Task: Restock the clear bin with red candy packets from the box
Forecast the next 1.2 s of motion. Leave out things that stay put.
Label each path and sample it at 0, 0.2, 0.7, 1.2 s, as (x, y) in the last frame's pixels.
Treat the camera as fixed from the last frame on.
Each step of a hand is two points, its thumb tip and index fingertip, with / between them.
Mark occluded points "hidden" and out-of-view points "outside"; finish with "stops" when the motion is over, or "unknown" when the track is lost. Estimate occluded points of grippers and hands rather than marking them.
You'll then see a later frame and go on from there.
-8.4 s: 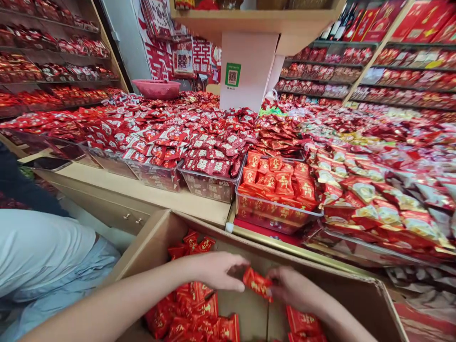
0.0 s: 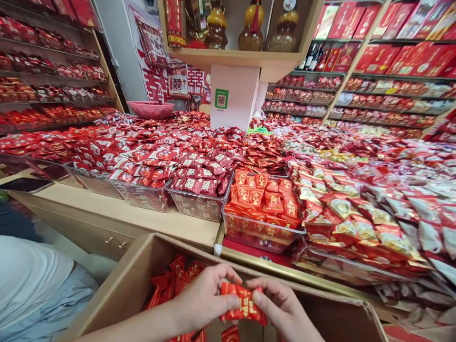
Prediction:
red candy packet: (244, 304) (243, 297) (235, 337) outside
left hand: (244, 300)/(239, 282) (242, 297)/(239, 269) outside/(241, 318) (205, 318)/(213, 312)
right hand: (254, 292)/(249, 296) (257, 290)/(256, 301) outside outside/(262, 341)

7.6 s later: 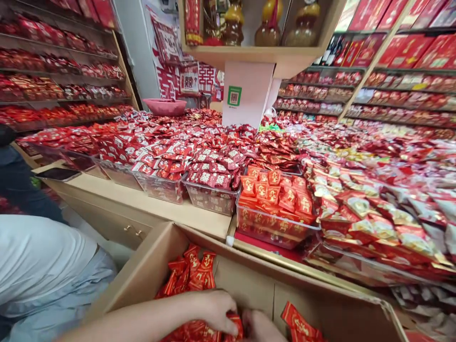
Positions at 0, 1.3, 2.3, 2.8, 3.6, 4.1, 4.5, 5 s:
red candy packet: (235, 328) (271, 238) (264, 172) (269, 172) stops
red candy packet: hidden hidden hidden hidden (246, 257) (251, 256) (245, 248) (253, 173)
left hand: (232, 339)/(233, 321) (234, 241)/(233, 245) (216, 224)/(216, 232) (219, 224)/(218, 233) (247, 240)/(252, 240) (257, 250)/(256, 249) (250, 239)/(245, 225) (257, 177)/(256, 168)
right hand: outside/(242, 335) (275, 237)/(274, 229) (264, 183)/(257, 184) unknown

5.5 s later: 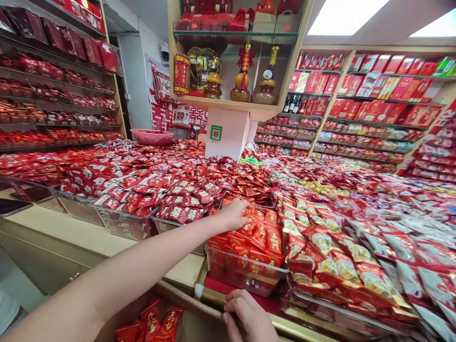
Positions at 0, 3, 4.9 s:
red candy packet: hidden outside (228, 209)
left hand: (247, 220)/(250, 209) outside (230, 220)/(228, 223)

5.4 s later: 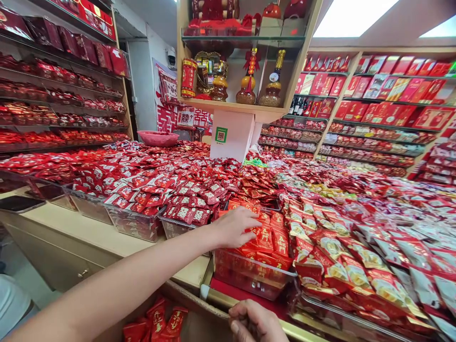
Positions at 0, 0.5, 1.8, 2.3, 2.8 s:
red candy packet: hidden hidden outside (182, 341) outside
left hand: (251, 232)/(256, 225) (260, 239)/(256, 237) unknown

